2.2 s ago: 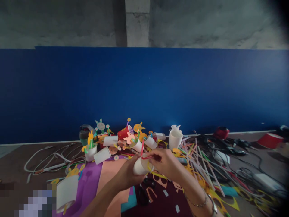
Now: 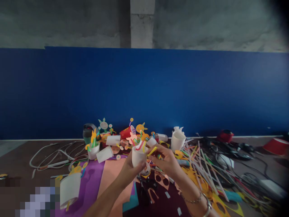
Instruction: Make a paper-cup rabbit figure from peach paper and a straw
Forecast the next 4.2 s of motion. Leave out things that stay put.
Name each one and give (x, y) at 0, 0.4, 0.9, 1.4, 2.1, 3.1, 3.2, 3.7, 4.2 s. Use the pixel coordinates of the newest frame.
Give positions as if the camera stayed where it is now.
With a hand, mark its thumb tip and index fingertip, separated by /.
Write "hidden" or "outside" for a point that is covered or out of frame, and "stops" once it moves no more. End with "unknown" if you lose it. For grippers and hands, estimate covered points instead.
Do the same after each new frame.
white paper cup with red and yellow straws: (139, 158) (141, 159) (146, 161) (147, 166) (152, 173) (148, 175) (148, 172) (146, 167) (142, 157)
left hand: (146, 162)/(143, 148) (141, 158)/(140, 145) (134, 152)/(137, 147) (133, 153)/(139, 158) (144, 163)/(144, 155) (140, 155)/(142, 153) (141, 155)/(142, 153) (135, 150)/(130, 140) (139, 155)/(139, 144)
right hand: (150, 157)/(148, 154) (152, 148)/(149, 146) (154, 145)/(148, 142) (154, 145)/(152, 155) (148, 152)/(146, 161) unknown

